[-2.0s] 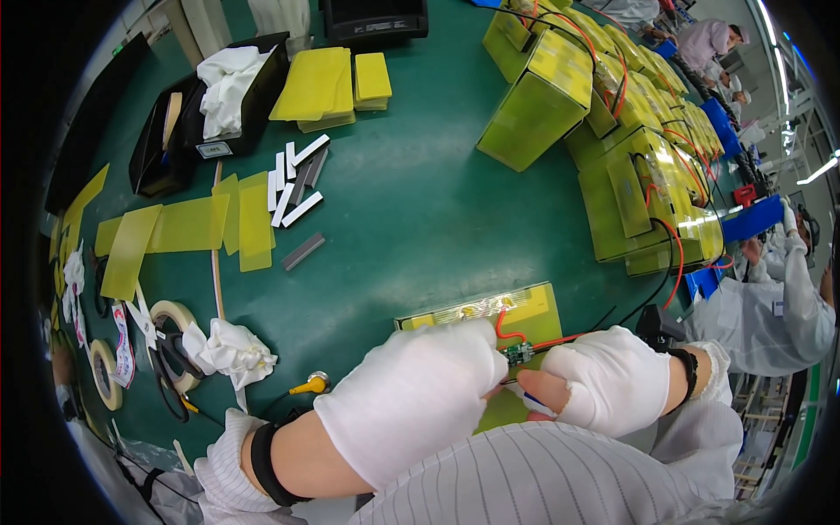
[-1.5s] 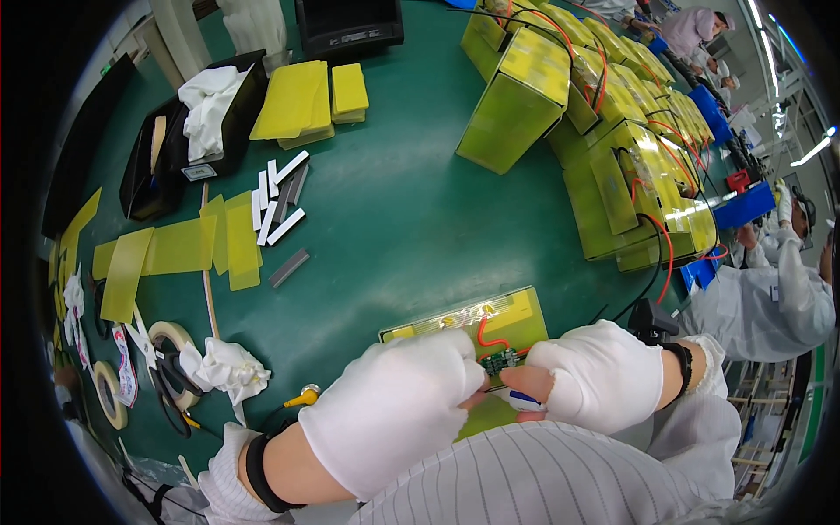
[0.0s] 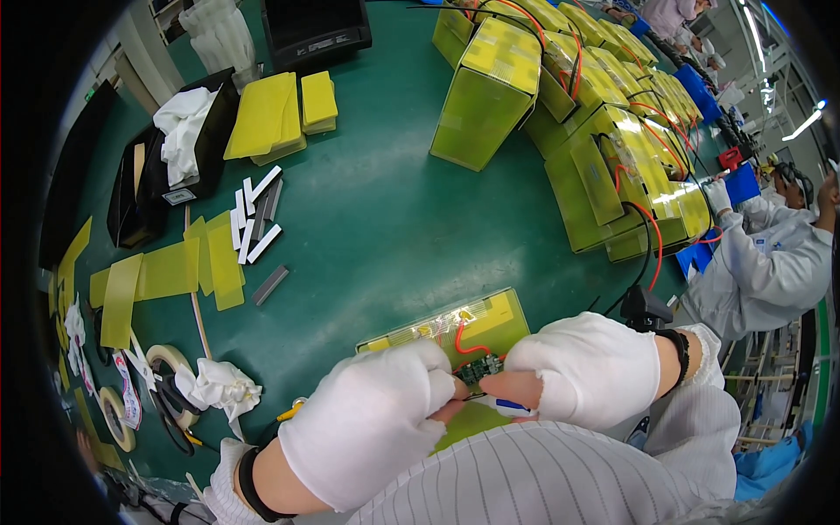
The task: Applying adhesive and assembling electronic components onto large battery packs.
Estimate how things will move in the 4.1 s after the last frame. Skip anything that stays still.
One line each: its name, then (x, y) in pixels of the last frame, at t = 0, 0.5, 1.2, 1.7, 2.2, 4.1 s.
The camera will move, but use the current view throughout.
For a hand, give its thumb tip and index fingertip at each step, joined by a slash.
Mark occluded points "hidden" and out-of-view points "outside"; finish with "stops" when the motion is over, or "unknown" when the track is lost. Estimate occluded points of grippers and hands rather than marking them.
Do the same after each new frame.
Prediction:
white and blue glue tube: (509, 407) (512, 400) (519, 392) (516, 390) (516, 388) (536, 386)
right hand: (522, 414)/(487, 388) (513, 424)/(499, 385) (511, 417)/(505, 370) (510, 417)/(504, 370) (508, 417)/(502, 367) (521, 420)/(515, 362)

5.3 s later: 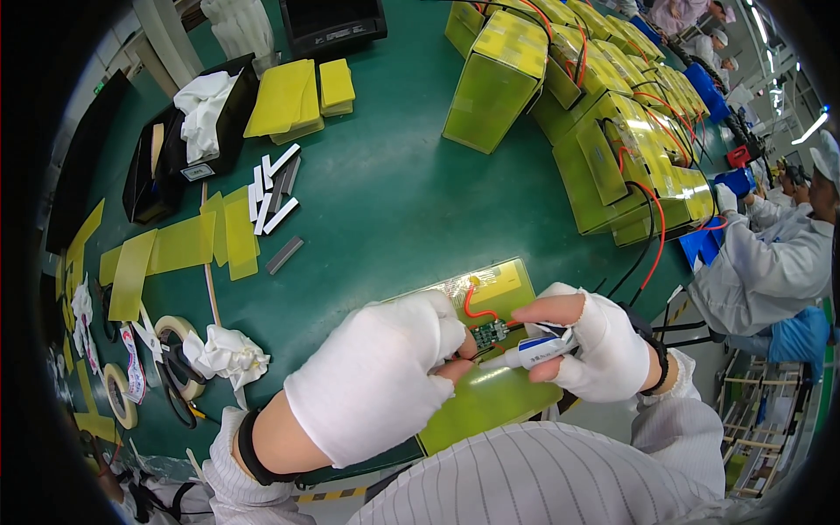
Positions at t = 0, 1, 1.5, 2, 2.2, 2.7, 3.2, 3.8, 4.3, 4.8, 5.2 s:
white and blue glue tube: (535, 350) (541, 352) (549, 340) (578, 295) (577, 305) (569, 360) (509, 452) (479, 462) (471, 451) (463, 480) (466, 467)
crumpled white rag: (231, 356) (231, 356) (231, 356) (231, 356) (231, 356) (236, 342) (320, 442) (344, 449) (354, 426) (369, 463) (299, 466)
left hand: (455, 377)/(453, 362) (451, 377)/(453, 361) (450, 375)/(452, 360) (456, 369)/(456, 352) (446, 378)/(445, 344) (236, 358)/(213, 334) (318, 450)/(326, 422) (329, 479)/(336, 420) (341, 453)/(333, 406) (361, 474)/(345, 455) (376, 445)/(355, 433)
right hand: (525, 382)/(517, 318) (525, 390)/(522, 323) (529, 384)/(533, 310) (613, 283)/(565, 264) (624, 293)/(565, 269) (625, 352)/(564, 319) (558, 438)/(502, 407) (499, 459)/(468, 431) (477, 458)/(451, 421) (438, 497)/(449, 462) (481, 476)/(459, 439)

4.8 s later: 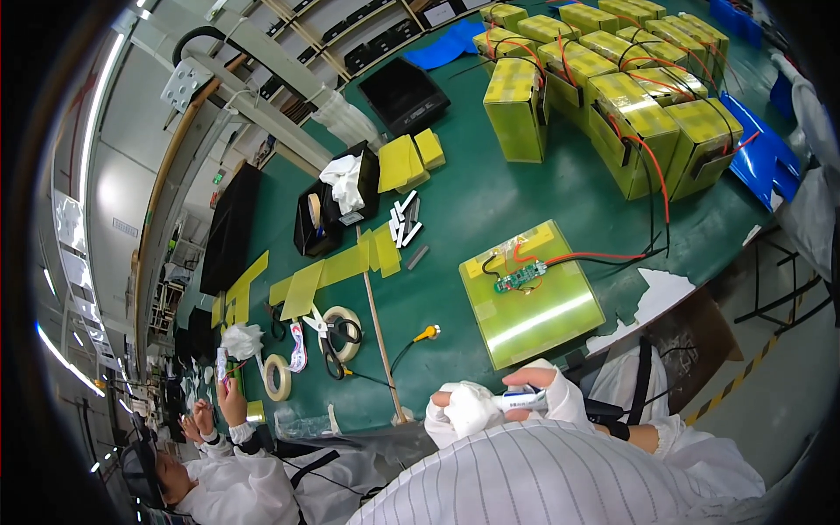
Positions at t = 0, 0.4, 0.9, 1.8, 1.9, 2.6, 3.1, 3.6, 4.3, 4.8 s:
white and blue glue tube: (522, 399) (526, 387) (530, 394) (489, 384) (448, 409) (311, 309) hidden hidden hidden hidden
crumpled white rag: (470, 407) (415, 410) (473, 408) (346, 298) stops
left hand: (457, 406)/(450, 395) (477, 391)/(464, 383) (471, 404)/(468, 410) (406, 367)/(394, 338) (436, 390)/(444, 385) (318, 315)/(302, 309) (323, 306)/(314, 287) (492, 313)/(498, 290) (520, 316)/(521, 294) (516, 317)/(513, 298)
right hand: (502, 414)/(510, 377) (532, 390)/(526, 366) (528, 405)/(521, 376) (509, 411)/(516, 395) (484, 430)/(473, 422) (582, 415)/(572, 387) (610, 397)/(608, 383) (590, 308)/(584, 295) (549, 302)/(544, 289) (551, 320)/(545, 306)

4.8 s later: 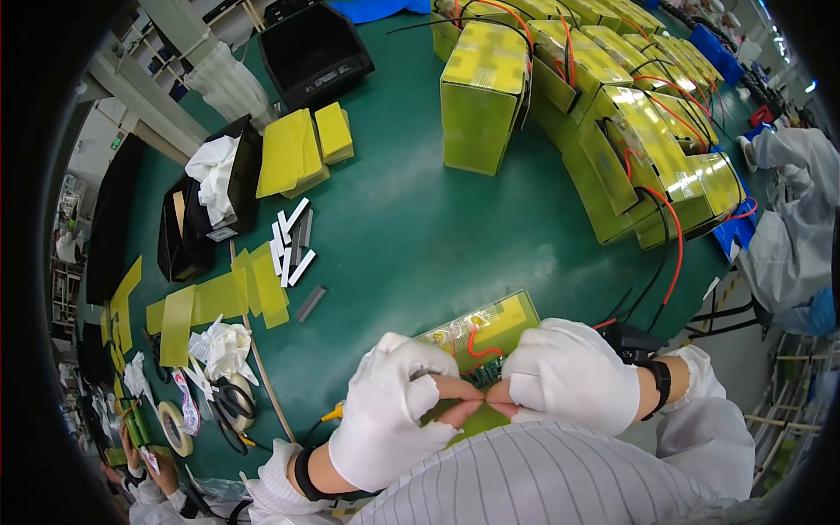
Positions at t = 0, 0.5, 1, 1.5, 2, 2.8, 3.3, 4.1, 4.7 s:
right hand: (511, 414)/(506, 403) (532, 393)/(530, 361) (536, 388)/(530, 365) (529, 390)/(525, 367) (508, 401)/(507, 393) (512, 399)/(528, 395) (507, 402)/(516, 391) (506, 401)/(513, 390) (513, 396)/(505, 390)

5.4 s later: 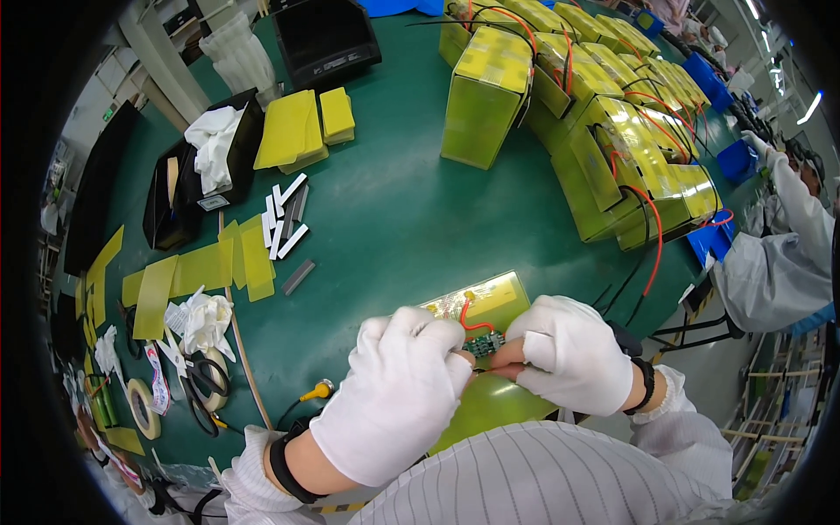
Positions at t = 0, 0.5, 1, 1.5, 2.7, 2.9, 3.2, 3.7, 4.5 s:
right hand: (511, 373)/(502, 363) (498, 367)/(495, 356) (502, 370)/(497, 360) (497, 372)/(495, 365) (503, 373)/(496, 364) (501, 377)/(501, 363) (501, 376)/(506, 363) (506, 381)/(503, 372) (534, 413)/(532, 411)

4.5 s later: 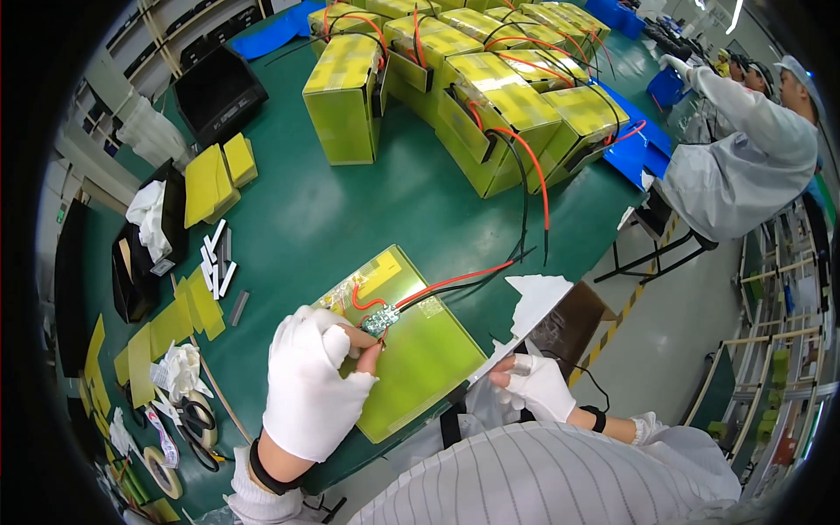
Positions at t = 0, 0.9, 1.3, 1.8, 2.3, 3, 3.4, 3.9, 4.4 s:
small piece of clear tape: hidden hidden (503, 357) (490, 372) (468, 373) (415, 372) (441, 319) (406, 345) (404, 347)
left hand: (365, 353)/(359, 351) (372, 351)/(360, 348) (371, 350)/(361, 345) (370, 352)/(356, 339) (359, 363)/(347, 346) (409, 382)/(393, 370) (380, 377)/(364, 373) (379, 381)/(360, 353) (397, 373)/(364, 365)
right hand: (491, 379)/(492, 377) (492, 374)/(496, 379) (497, 369)/(506, 366) (492, 373)/(497, 377) (512, 399)/(527, 389) (424, 378)/(431, 364) (454, 331)/(456, 301) (422, 342)/(420, 331) (430, 357)/(410, 323)

